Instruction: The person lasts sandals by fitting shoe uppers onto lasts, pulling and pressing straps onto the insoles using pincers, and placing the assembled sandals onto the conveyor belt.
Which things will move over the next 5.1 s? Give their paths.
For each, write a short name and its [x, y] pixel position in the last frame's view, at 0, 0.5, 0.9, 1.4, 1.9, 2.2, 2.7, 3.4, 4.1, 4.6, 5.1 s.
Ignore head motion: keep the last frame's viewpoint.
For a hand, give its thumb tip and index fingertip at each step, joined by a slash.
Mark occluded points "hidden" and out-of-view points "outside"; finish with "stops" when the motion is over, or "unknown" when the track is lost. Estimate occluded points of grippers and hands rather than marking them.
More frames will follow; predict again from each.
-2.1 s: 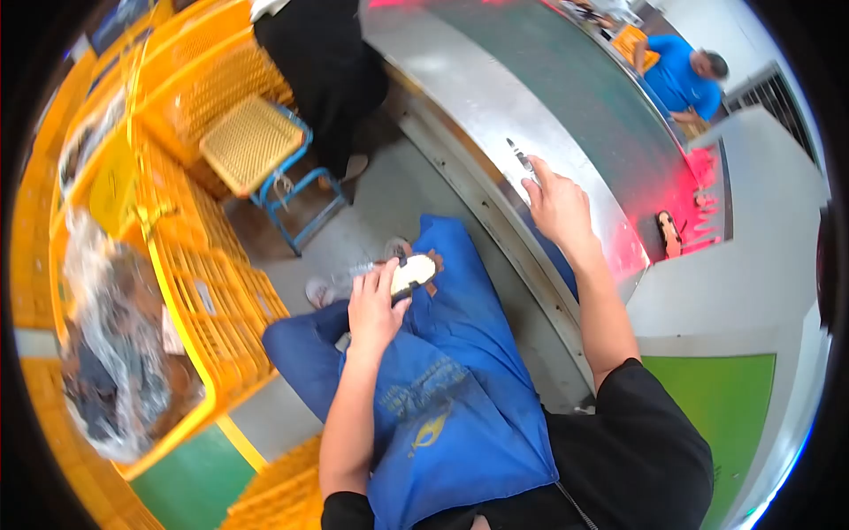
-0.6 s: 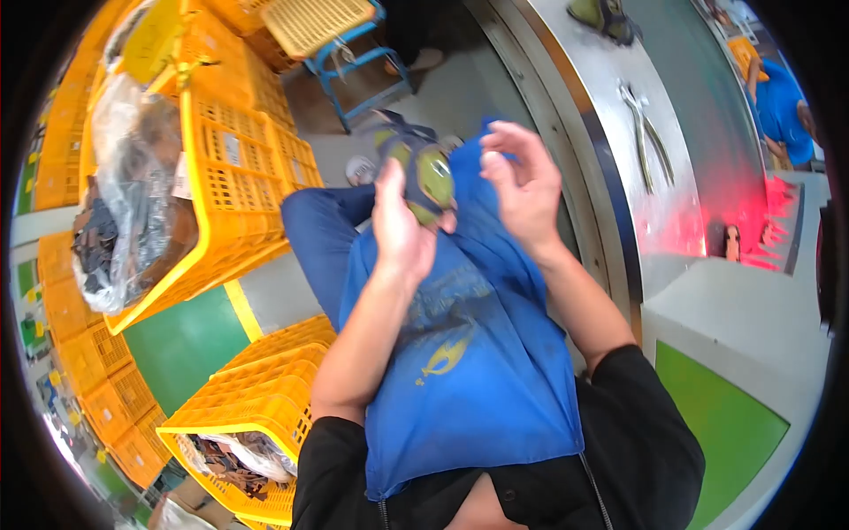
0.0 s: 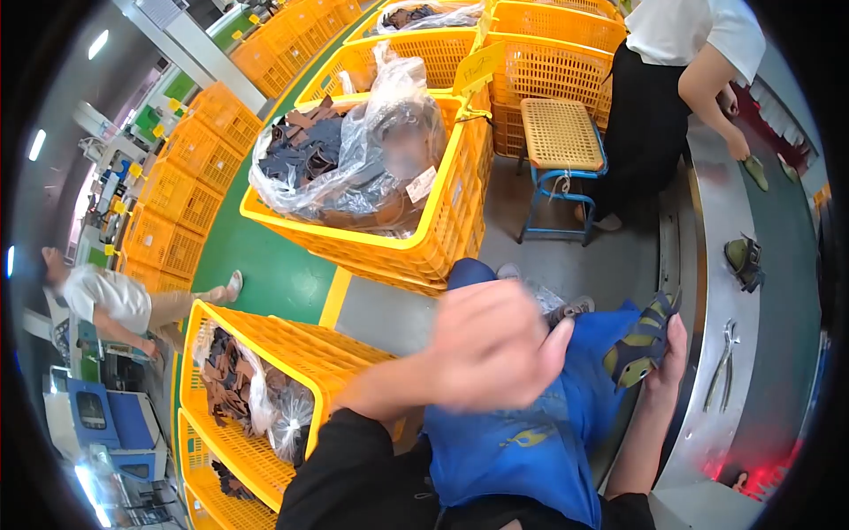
navy sandal on green last: [641, 344] [672, 341] [690, 344] [684, 346] [681, 347] [728, 326] [778, 360] [773, 367] [765, 376] stops
navy sandal on green last: [744, 262] [744, 262] [744, 262] [744, 262] [744, 262] [744, 262] [744, 262] [747, 260] [637, 296] [540, 380] [539, 392]
left hand: [560, 328]/[531, 347] [631, 475]/[558, 457] outside/[495, 466] outside outside [559, 286]/[559, 311] [540, 312]/[537, 336] [512, 288]/[521, 302] [533, 288]/[548, 302] [539, 338]/[562, 336] [551, 359]/[558, 361]
right hand: [674, 314]/[661, 301] [709, 322]/[697, 307] [722, 331]/[712, 314] [712, 333]/[707, 313] [712, 336]/[707, 317] [746, 315]/[741, 300] [788, 368]/[785, 381] [762, 254]/[760, 273] [655, 270]/[653, 265] [576, 362]/[587, 352] [554, 410]/[554, 394]

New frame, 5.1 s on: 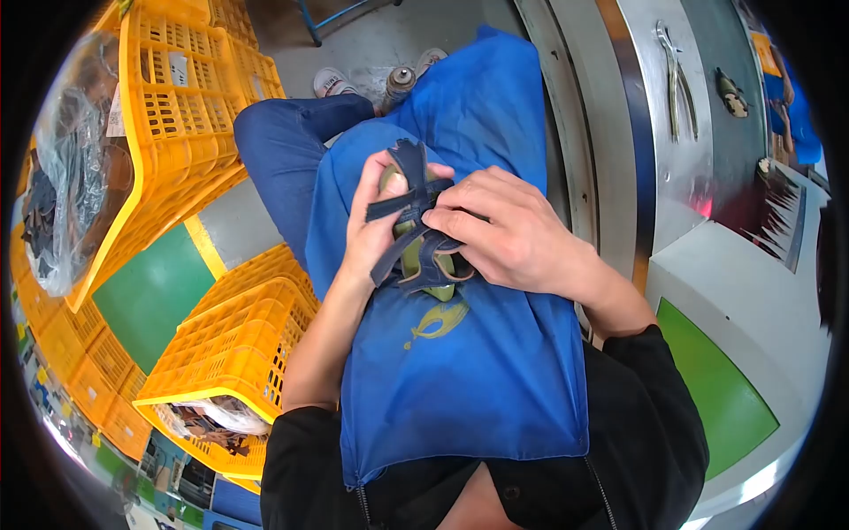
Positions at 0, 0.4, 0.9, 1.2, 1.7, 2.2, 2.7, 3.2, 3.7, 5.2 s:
metal lasting pincers: [677, 79] [677, 79] [677, 79] [677, 79] [677, 79] [677, 79] [677, 79] [677, 79] [673, 75] [436, 77]
navy sandal on green last: [418, 223] [399, 205] [380, 164] [400, 145] [421, 147] [404, 103] [404, 85] [406, 93] [411, 91] [396, 74]
left hand: [397, 170]/[415, 159] [354, 146]/[377, 137] [315, 121]/[323, 114] [339, 122]/[349, 120] [433, 190]/[387, 107] [422, 122]/[388, 96] [404, 84]/[379, 73] [402, 85]/[388, 75] [404, 88]/[389, 68] [401, 77]/[376, 59]
right hand: [457, 239]/[438, 221] [452, 235]/[446, 206] [435, 201]/[440, 179] [421, 185]/[434, 119] [450, 169]/[455, 106] [422, 82]/[416, 59] [411, 48]/[408, 44] [662, 27]/[680, 16] [687, 50]/[674, 43] [444, 91]/[456, 79]

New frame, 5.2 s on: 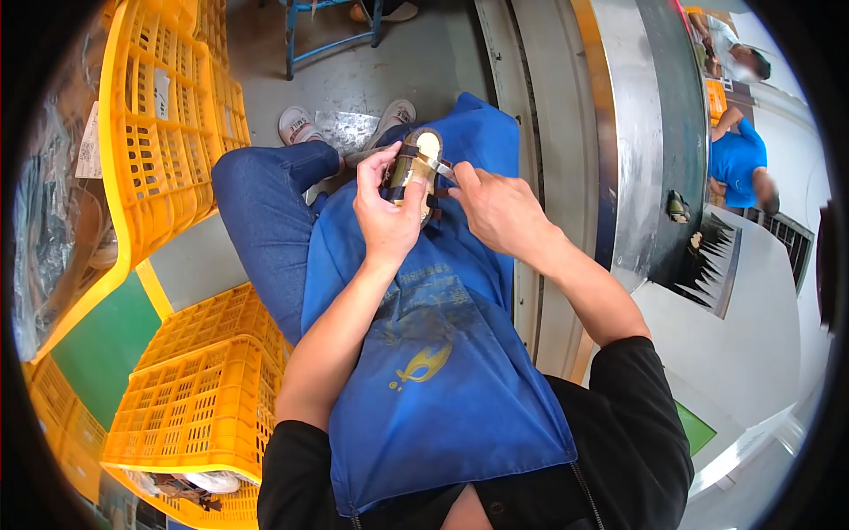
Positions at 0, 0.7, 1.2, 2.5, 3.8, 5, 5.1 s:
metal lasting pincers: [444, 171] [421, 140] [493, 173] [448, 162] [642, 182] [641, 199] [641, 199]
navy sandal on green last: [417, 170] [418, 172] [438, 167] [437, 157] [452, 143] [457, 175] [460, 172]
left hand: [420, 172]/[397, 147] [417, 180]/[398, 157] [430, 176]/[404, 128] [427, 180]/[411, 140] [449, 176]/[469, 122] [439, 174]/[481, 167] [442, 165]/[490, 171]
right hand: [458, 193]/[470, 183] [446, 186]/[434, 134] [489, 172]/[482, 171] [463, 191]/[476, 181] [659, 204]/[677, 197] [512, 247]/[528, 243] [517, 245]/[533, 235]

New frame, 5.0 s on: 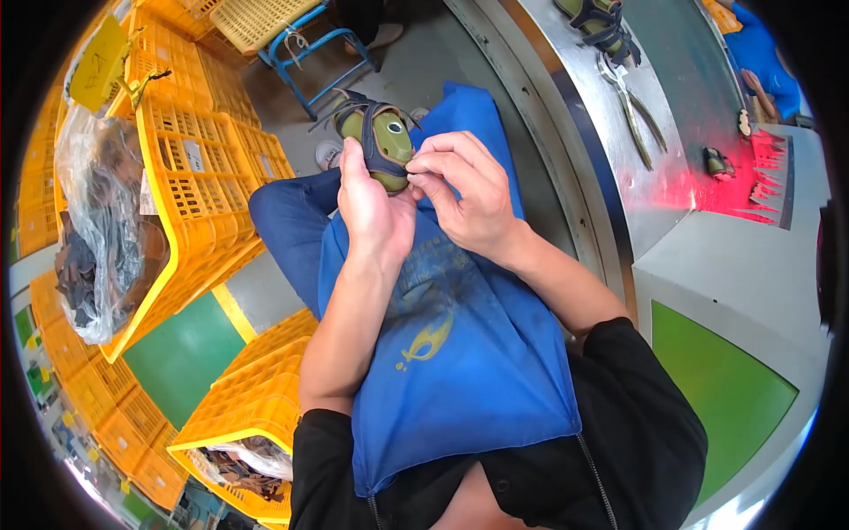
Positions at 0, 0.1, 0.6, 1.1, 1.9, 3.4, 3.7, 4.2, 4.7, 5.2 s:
navy sandal on green last: [378, 140] [377, 136] [430, 150] [672, 22] [685, 94] stops
navy sandal on green last: [597, 24] [597, 24] [597, 24] [597, 24] [601, 26] [406, 248] [409, 248] [410, 253] [391, 244] [386, 214]
left hand: [343, 143]/[382, 124] [342, 135]/[386, 124] [379, 150]/[442, 154] [333, 189]/[339, 190] [347, 182]/[350, 178] [386, 230]/[394, 196] [383, 227]/[384, 196] [395, 213]/[404, 205] [351, 197]/[372, 194] [328, 180]/[348, 176]
right hand: [414, 177]/[418, 165] [416, 172]/[420, 156] [437, 98]/[433, 76] [693, 42]/[694, 48] [623, 31]/[637, 54] [434, 269]/[430, 257] [436, 270]/[429, 255] [431, 261]/[417, 245] [437, 256]/[431, 231] [413, 251]/[409, 221]

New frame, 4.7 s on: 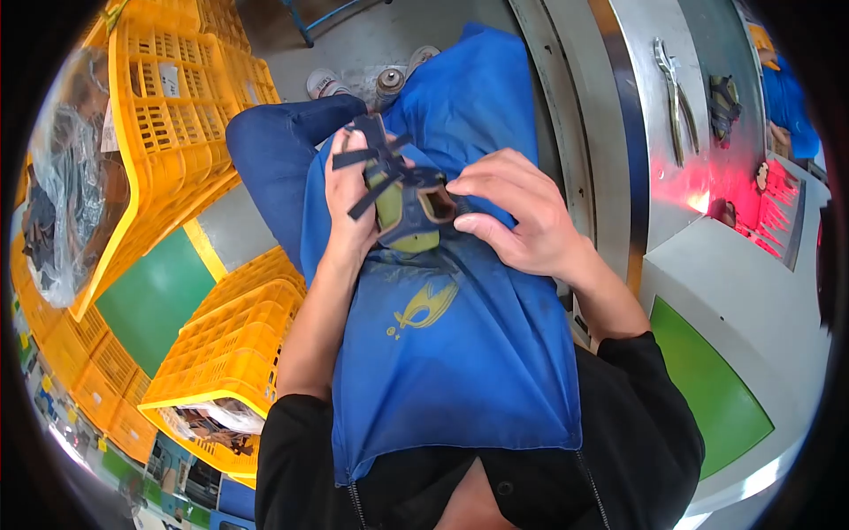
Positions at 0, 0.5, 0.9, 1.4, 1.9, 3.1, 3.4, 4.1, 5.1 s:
metal lasting pincers: [675, 98] [675, 98] [675, 98] [675, 98] [675, 98] [675, 98] [667, 68] [404, 70] [413, 76]
navy sandal on green last: [398, 192] [394, 154] [430, 137] [432, 154] [410, 122] [379, 103] [387, 102] [414, 96] [411, 96]
left hand: [355, 131]/[380, 130] [327, 108]/[351, 106] [371, 123]/[333, 94] [449, 201]/[417, 124] [412, 139]/[380, 111] [399, 87]/[391, 73] [398, 86]/[382, 66] [391, 87]/[376, 70] [389, 82]/[357, 68]
right hand: [460, 217]/[459, 187] [426, 205]/[430, 170] [443, 182]/[460, 104] [448, 179]/[462, 90] [419, 108]/[411, 71] [686, 92]/[714, 88] [672, 82]/[675, 85] [435, 98]/[428, 77] [437, 97]/[451, 87]

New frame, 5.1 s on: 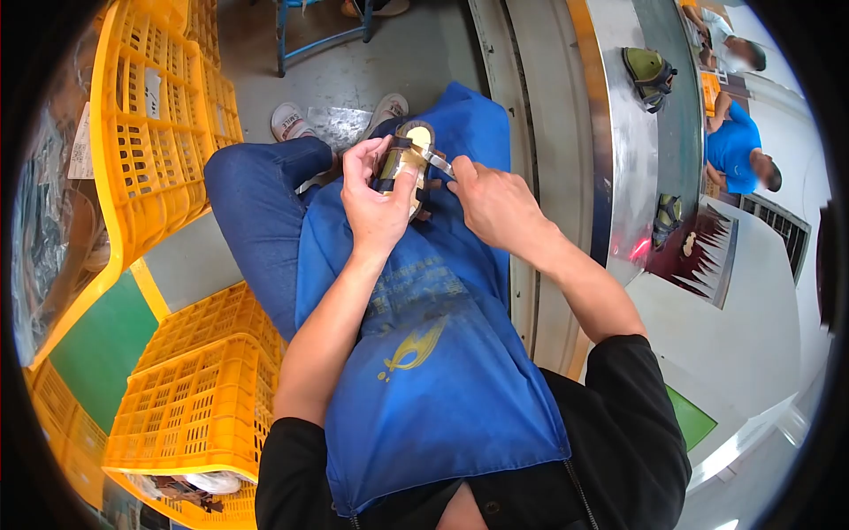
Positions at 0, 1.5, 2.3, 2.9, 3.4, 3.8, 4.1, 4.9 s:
metal lasting pincers: [435, 160] [464, 178] [446, 159] [447, 155] [454, 138] [643, 153] [639, 183] [639, 183]
navy sandal on green last: [407, 166] [429, 149] [429, 149] [432, 150] [425, 148] [469, 154] [442, 138] [492, 190]
left hand: [412, 164]/[380, 140] [404, 138]/[387, 124] [415, 164]/[400, 129] [417, 168]/[419, 131] [417, 166]/[388, 136] [440, 179]/[464, 128] [441, 150]/[415, 100] [443, 168]/[472, 163]
right hand: [456, 186]/[471, 180] [458, 180]/[445, 185] [444, 173]/[452, 183] [465, 180]/[475, 170] [457, 158]/[459, 104] [651, 175]/[664, 167] [641, 184]/[654, 178] [521, 239]/[543, 233]

